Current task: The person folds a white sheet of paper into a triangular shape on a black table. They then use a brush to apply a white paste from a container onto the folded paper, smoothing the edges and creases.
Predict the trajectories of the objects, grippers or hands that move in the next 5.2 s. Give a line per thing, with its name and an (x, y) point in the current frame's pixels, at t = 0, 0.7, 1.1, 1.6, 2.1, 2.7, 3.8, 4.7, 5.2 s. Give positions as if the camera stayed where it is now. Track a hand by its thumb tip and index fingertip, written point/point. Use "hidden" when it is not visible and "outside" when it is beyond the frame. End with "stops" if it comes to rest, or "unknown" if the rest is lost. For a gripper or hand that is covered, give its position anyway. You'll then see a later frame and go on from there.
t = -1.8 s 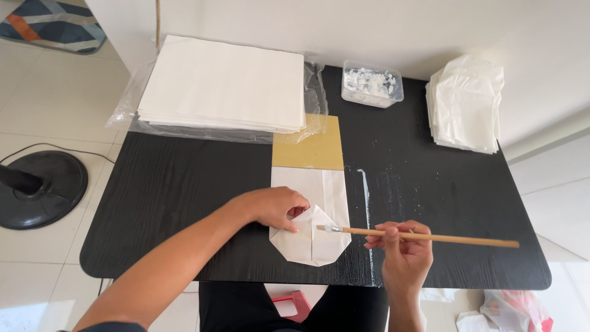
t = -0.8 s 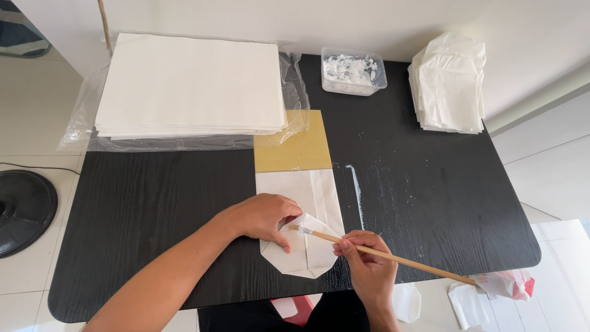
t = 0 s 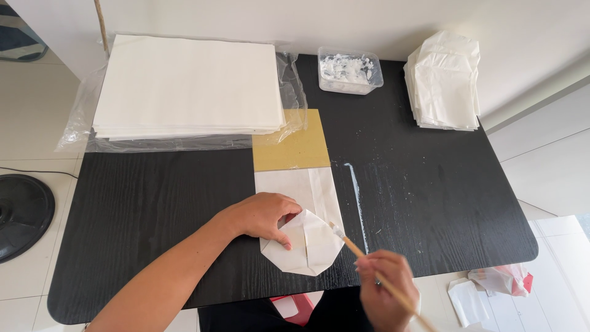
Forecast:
long wooden paste brush: (385, 282) (337, 279) (411, 280) (323, 290) (382, 279) (335, 284) (377, 286) (399, 255) (394, 254)
right hand: (360, 260)/(364, 264) (312, 261)/(321, 264) (368, 248)/(369, 252) (301, 272)/(310, 272) (347, 251)/(351, 254) (312, 264)/(320, 266) (347, 265)/(351, 266) (349, 225)/(352, 235) (349, 225)/(350, 234)

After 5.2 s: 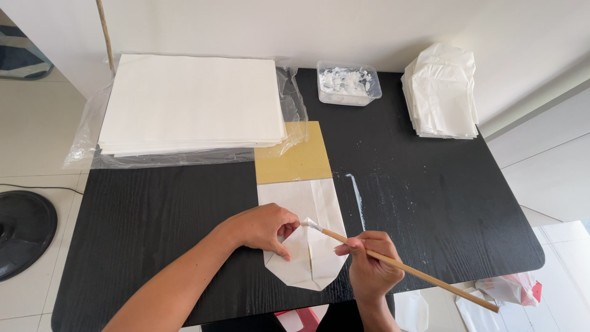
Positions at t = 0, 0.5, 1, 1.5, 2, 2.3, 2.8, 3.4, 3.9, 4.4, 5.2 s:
long wooden paste brush: (399, 265) (399, 265) (402, 251) (418, 260) (432, 265) (380, 288) (348, 291) (353, 291) (386, 275) (415, 287) (383, 287)
right hand: (352, 236)/(354, 245) (353, 236)/(354, 244) (347, 242)/(354, 248) (359, 245)/(365, 248) (383, 243)/(376, 241) (351, 272)/(355, 265) (334, 285)/(329, 274) (331, 277)/(329, 269) (358, 259)/(350, 256) (397, 266)/(389, 264) (377, 281)/(375, 271)

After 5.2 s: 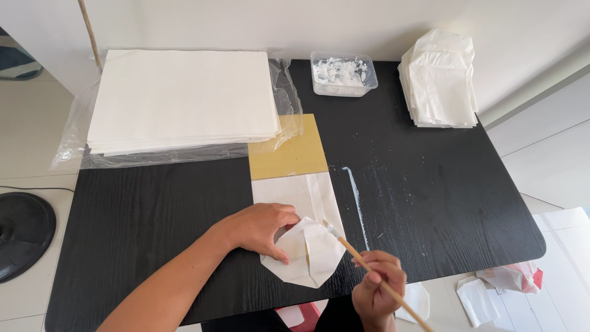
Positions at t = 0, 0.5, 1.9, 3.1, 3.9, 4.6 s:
long wooden paste brush: (380, 281) (370, 281) (393, 269) (381, 263) (452, 257) (380, 89)
right hand: (373, 275)/(372, 265) (357, 273)/(356, 264) (384, 258)/(376, 251) (354, 250)/(347, 246) (420, 236)/(410, 230) (358, 82)/(357, 79)

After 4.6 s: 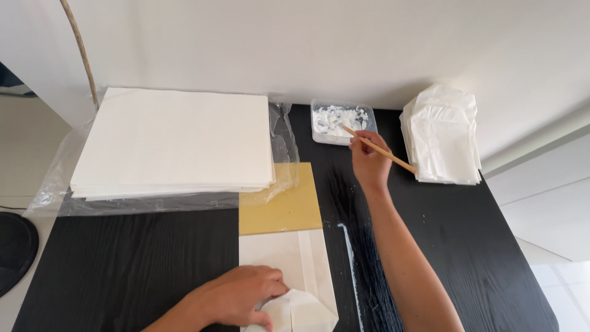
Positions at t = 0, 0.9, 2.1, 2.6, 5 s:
long wooden paste brush: (378, 148) (354, 154) (354, 154) (354, 154) (379, 136)
left hand: outside/(273, 305) outside/(266, 302) (265, 322)/(282, 290) outside/(290, 321) unknown
right hand: (355, 138)/(354, 135) (328, 263)/(325, 247) (308, 331)/(303, 303) (311, 331)/(292, 324) (381, 134)/(375, 135)

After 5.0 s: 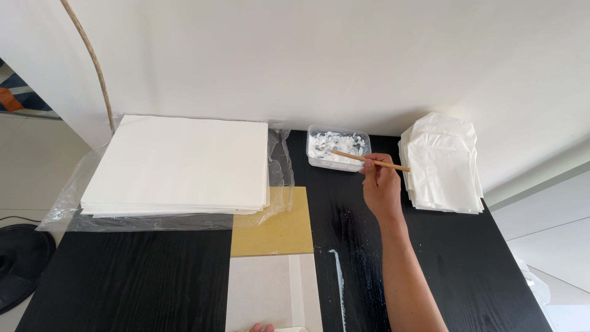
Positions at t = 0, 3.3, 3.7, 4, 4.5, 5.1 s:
long wooden paste brush: (370, 160) (380, 158) (398, 155) (424, 158) (401, 250) outside
right hand: (372, 159)/(367, 159) (382, 154)/(378, 156) (406, 151)/(400, 153) (444, 152)/(429, 158) (422, 214)/(410, 214) outside

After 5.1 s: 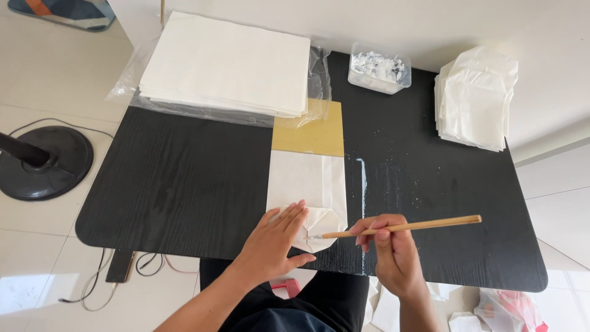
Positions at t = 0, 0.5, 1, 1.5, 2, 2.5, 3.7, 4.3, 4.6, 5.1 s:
long wooden paste brush: (395, 228) (389, 234) (396, 242) (424, 247) (397, 255) (436, 260) (373, 219) (398, 221) (416, 228) (409, 293)
left hand: (314, 260)/(308, 211) (306, 260)/(308, 212) (303, 258)/(307, 212) (306, 258)/(308, 212) (307, 259)/(308, 212) (308, 260)/(309, 212) (298, 256)/(295, 213) (299, 254)/(294, 213) (303, 261)/(295, 215) (303, 272)/(299, 219)
right hand: (383, 232)/(372, 231) (376, 236)/(366, 241) (384, 244)/(375, 250) (403, 248)/(400, 243) (376, 256)/(374, 254) (413, 261)/(405, 257) (371, 215)/(362, 221) (393, 215)/(385, 224) (409, 224)/(400, 229) (373, 280)/(368, 276)

